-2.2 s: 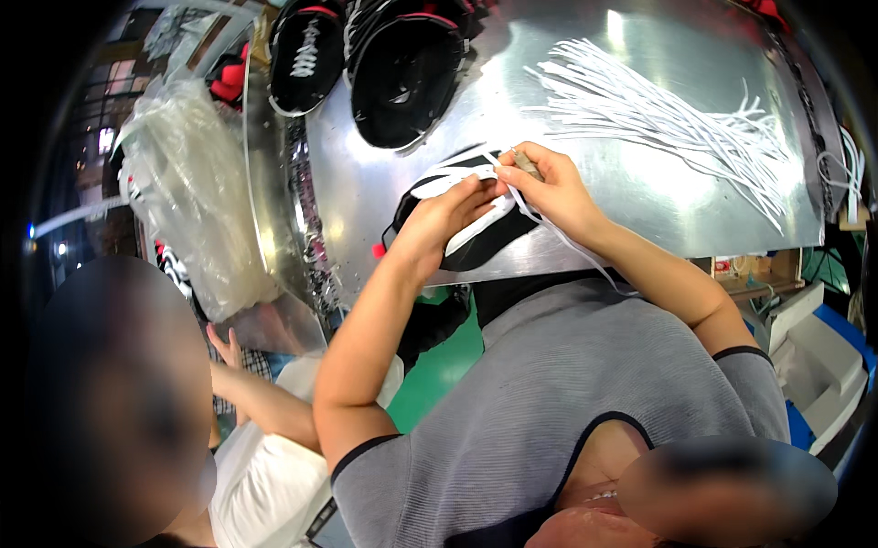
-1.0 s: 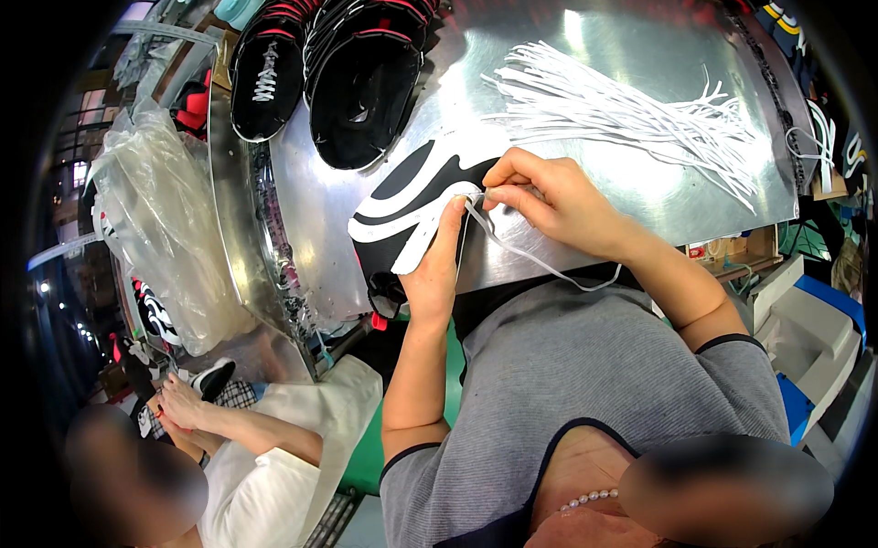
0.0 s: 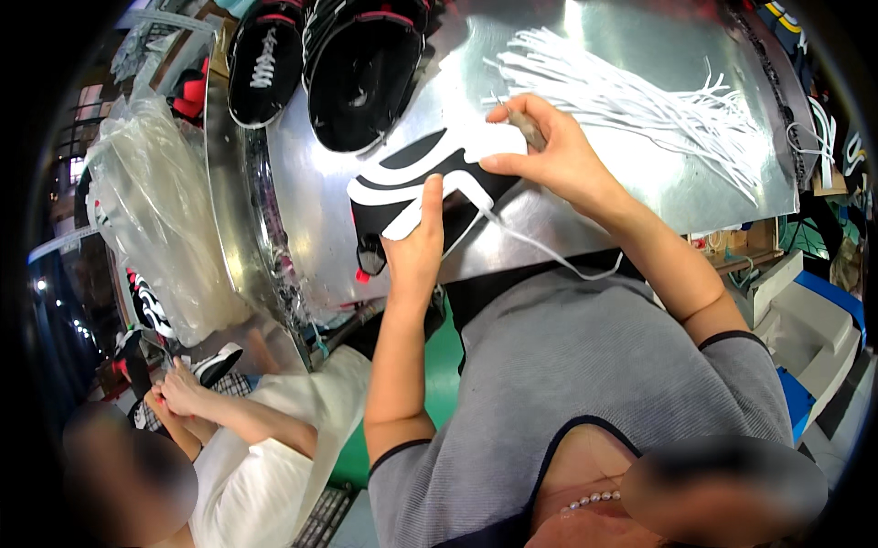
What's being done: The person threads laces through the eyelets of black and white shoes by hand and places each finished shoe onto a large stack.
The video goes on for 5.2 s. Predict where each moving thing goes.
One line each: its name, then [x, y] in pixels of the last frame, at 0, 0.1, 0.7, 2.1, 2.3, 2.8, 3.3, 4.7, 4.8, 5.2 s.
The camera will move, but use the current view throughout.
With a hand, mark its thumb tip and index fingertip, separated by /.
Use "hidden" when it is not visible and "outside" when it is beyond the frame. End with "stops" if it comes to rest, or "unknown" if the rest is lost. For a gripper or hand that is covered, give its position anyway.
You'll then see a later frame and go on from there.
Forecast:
black and white shoe upper: [425, 185] [425, 174] [418, 162] [451, 171] [449, 169] [450, 183] [458, 193] [497, 175] [505, 173] [506, 181]
white shoelace: [490, 216] [494, 190] [465, 175] [488, 138] [482, 139] [499, 157] [495, 209] [450, 173] [505, 187] [522, 168]
left hand: [440, 182]/[430, 169] [445, 192]/[434, 176] [435, 195]/[423, 181] [476, 156]/[462, 167] [479, 163]/[466, 165] [471, 192]/[465, 182] [462, 204]/[463, 197] [354, 198]/[353, 196] [429, 186]/[431, 181] [510, 139]/[508, 134]
right hand: [484, 161]/[493, 126] [479, 137]/[489, 108] [499, 233]/[504, 234] [515, 172]/[519, 167] [510, 173]/[516, 168] [538, 180]/[539, 164] [508, 165]/[525, 131] [564, 143]/[574, 139] [560, 133]/[571, 126] [527, 149]/[522, 147]

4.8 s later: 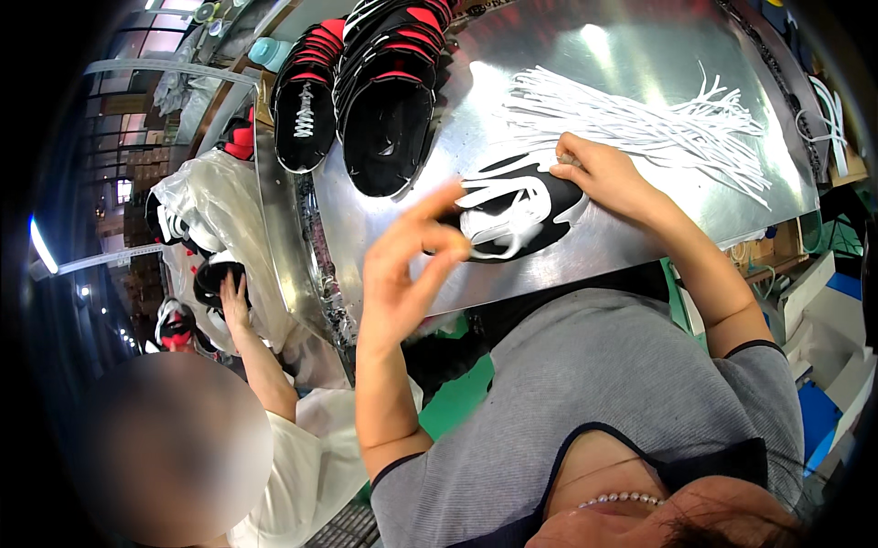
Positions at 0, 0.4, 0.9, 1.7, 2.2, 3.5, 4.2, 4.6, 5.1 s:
black and white shoe upper: [510, 210] [498, 220] [496, 219] [495, 224] [491, 223] [474, 227] [456, 222] [444, 231] [457, 223]
white shoelace: [494, 226] [511, 207] [514, 196] [528, 230] [513, 211] [476, 227] [463, 218] [470, 217] [476, 218]
left hand: [431, 231]/[432, 227] [496, 184]/[493, 180] [495, 190]/[508, 204] [505, 219]/[509, 226] [512, 216]/[521, 231] [484, 229]/[488, 230] [461, 239]/[454, 240] [468, 247]/[461, 242] [464, 242]/[447, 235]
right hand: [554, 167]/[566, 158] [513, 190]/[513, 188] [519, 195]/[520, 175] [535, 216]/[539, 209] [521, 205]/[524, 201] [500, 167]/[494, 161] [480, 155]/[476, 142] [493, 220]/[481, 188] [492, 241]/[495, 231]

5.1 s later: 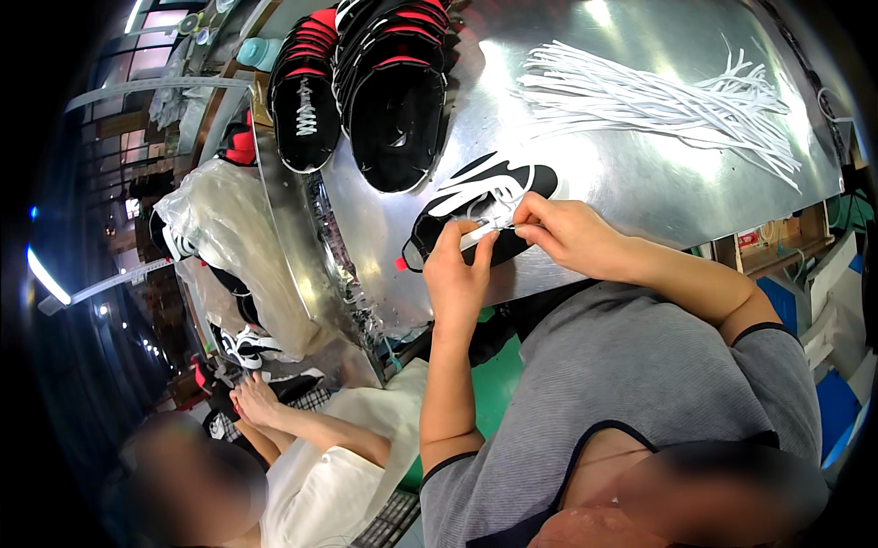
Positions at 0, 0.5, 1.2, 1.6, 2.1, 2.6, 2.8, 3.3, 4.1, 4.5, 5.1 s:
black and white shoe upper: [483, 215] [477, 211] [489, 209] [492, 207] [499, 206] [497, 219] [493, 224] [490, 225] [504, 237] [505, 232] [509, 217]
white shoelace: [503, 208] [496, 198] [510, 198] [508, 200] [514, 181] [495, 193] [508, 214] [521, 234] [528, 232] [526, 235] [526, 214]
left hand: [491, 234]/[472, 227] [500, 236]/[490, 224] [504, 229]/[493, 219] [513, 228]/[503, 216] [526, 219]/[512, 212] [526, 243]/[516, 244] [524, 244]/[523, 241] [516, 249]/[513, 250] [510, 221]/[479, 208] [506, 225]/[476, 207] [496, 224]/[471, 194]
right hand: [523, 233]/[525, 221] [519, 224]/[523, 213] [534, 223]/[537, 217] [536, 212]/[538, 211] [570, 183]/[561, 179] [522, 212]/[521, 204] [534, 215]/[523, 205] [519, 234]/[512, 224] [503, 207]/[501, 202] [530, 224]/[533, 212] [536, 196]/[535, 181]

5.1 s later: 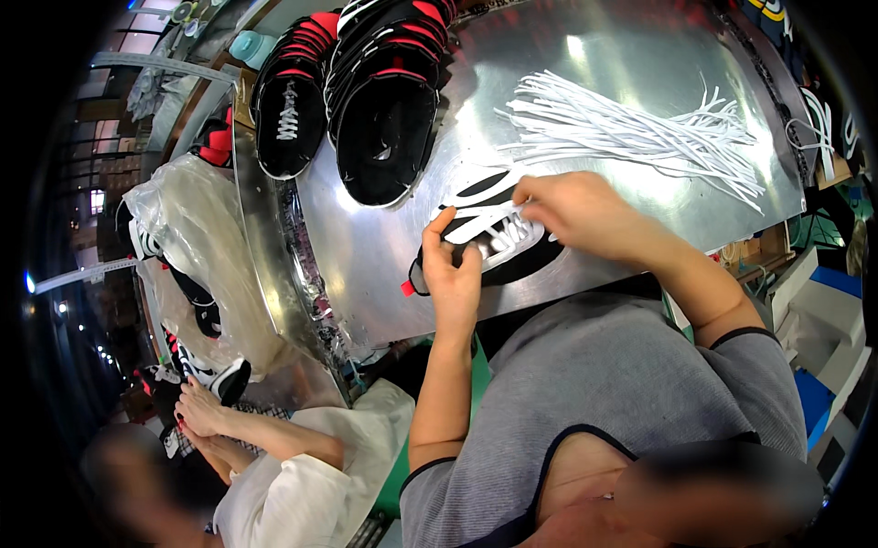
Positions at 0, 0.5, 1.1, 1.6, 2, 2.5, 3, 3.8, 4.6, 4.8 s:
black and white shoe upper: [491, 236] [495, 238] [490, 219] [483, 222] [489, 214] [480, 220] [478, 222] [482, 219] [485, 224] [484, 232]
white shoelace: [510, 233] [512, 233] [527, 230] [513, 214] [513, 211] [510, 213] [507, 207] [508, 207] [518, 212] [508, 214]
left hand: [478, 241]/[456, 211] [475, 260]/[448, 227] [501, 218]/[487, 214] [495, 223]/[492, 220] [503, 239]/[494, 224] [495, 238]/[489, 223] [497, 242]/[489, 223] [511, 234]/[495, 221] [512, 241]/[503, 231] [515, 248]/[508, 238]
right hand: [522, 215]/[522, 201] [534, 218]/[523, 200] [571, 250]/[561, 236] [511, 185]/[513, 175] [537, 223]/[542, 221] [534, 252]/[532, 249] [523, 204]/[520, 193] [524, 225]/[522, 213] [531, 233]/[538, 227] [523, 234]/[529, 225]

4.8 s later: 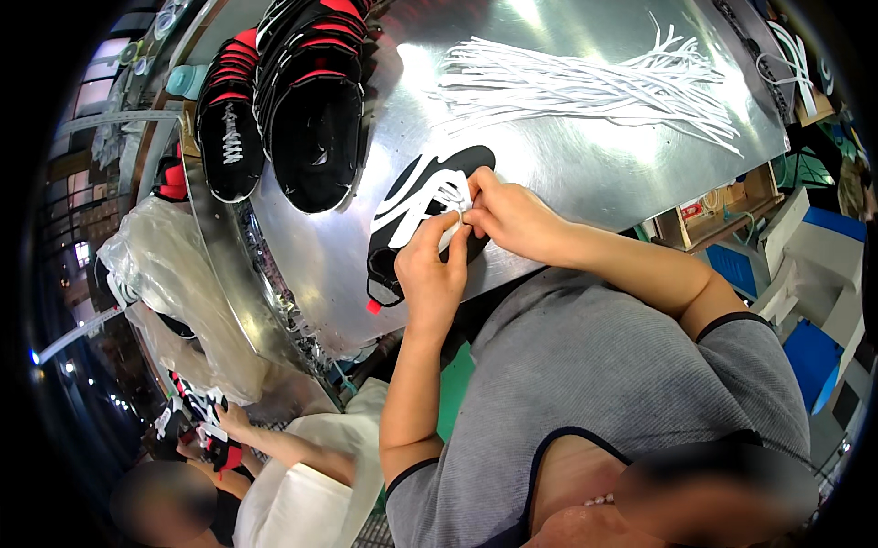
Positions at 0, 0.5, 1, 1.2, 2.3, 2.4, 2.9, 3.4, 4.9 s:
black and white shoe upper: [431, 219] [432, 242] [462, 233] [449, 241] [448, 242] [448, 239] [444, 230] [442, 231] [442, 214]
white shoelace: [454, 196] [460, 242] [487, 229] [473, 228] [474, 236] [477, 238] [469, 226] [463, 233] [451, 205]
left hand: [466, 231]/[456, 222] [458, 259]/[458, 253] [478, 263]/[468, 250] [460, 247]/[423, 215] [454, 230]/[419, 211] [454, 230]/[419, 211] [439, 240]/[403, 208] [440, 230]/[383, 206] [442, 242]/[428, 232]
right hand: [473, 215]/[479, 203] [478, 234]/[462, 225] [495, 45]/[481, 38] [460, 200]/[457, 191] [480, 226]/[484, 214] [480, 229]/[481, 216] [465, 203]/[467, 195] [457, 205]/[453, 194] [481, 253]/[462, 227]

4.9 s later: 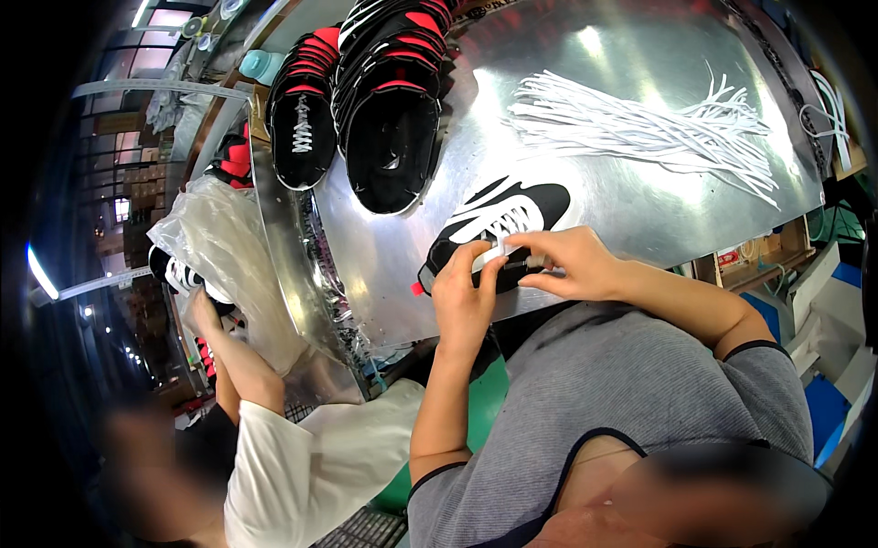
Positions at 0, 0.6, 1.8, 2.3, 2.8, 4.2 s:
black and white shoe upper: [501, 233] [500, 230] [514, 242] [363, 211] [313, 136] [279, 142]
white shoelace: [510, 226] [516, 226] [529, 233] [384, 166] [313, 141] [280, 143]
black and white shoe upper: [391, 151] [391, 151] [391, 151] [391, 151] [391, 151] [461, 246]
left hand: [498, 258]/[486, 247] [505, 258]/[492, 251] [497, 308]/[478, 294] [375, 232]/[350, 215] [344, 90]/[312, 92] [561, 255]/[546, 228]
right hand: [532, 274]/[518, 247] [532, 260]/[538, 251] [543, 193]/[538, 178] [540, 117]/[542, 112] [563, 95]/[568, 89] unknown

